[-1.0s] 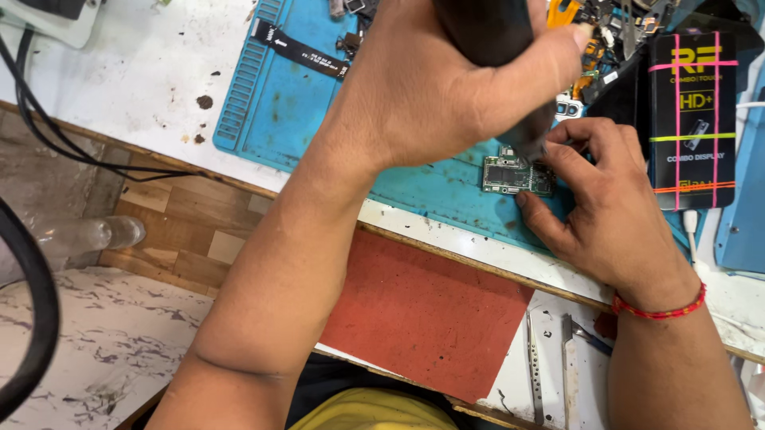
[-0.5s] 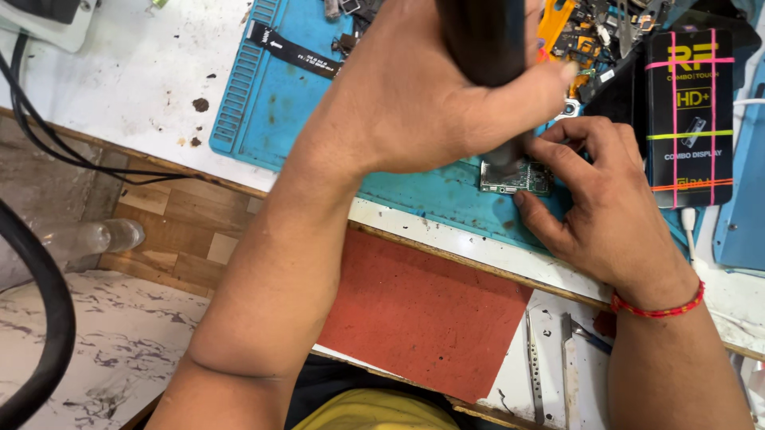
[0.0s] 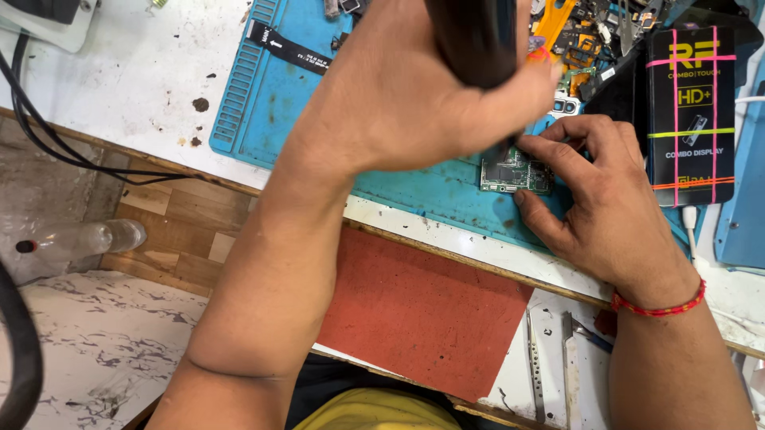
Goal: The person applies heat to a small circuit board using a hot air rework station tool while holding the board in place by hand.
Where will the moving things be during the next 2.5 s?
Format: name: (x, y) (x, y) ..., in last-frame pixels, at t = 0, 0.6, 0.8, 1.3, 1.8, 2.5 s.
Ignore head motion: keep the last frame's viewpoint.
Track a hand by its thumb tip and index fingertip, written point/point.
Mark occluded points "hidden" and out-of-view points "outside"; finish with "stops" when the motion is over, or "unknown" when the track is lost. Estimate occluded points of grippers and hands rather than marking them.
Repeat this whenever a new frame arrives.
black hot air rework gun: (480, 54) (481, 64) (482, 52) (476, 63) (458, 73) (444, 68)
left hand: (547, 75)/(503, 78) (533, 90)/(507, 88) (557, 68)/(517, 80) (545, 82)/(504, 91) (548, 112)/(507, 112) (558, 105)/(502, 109)

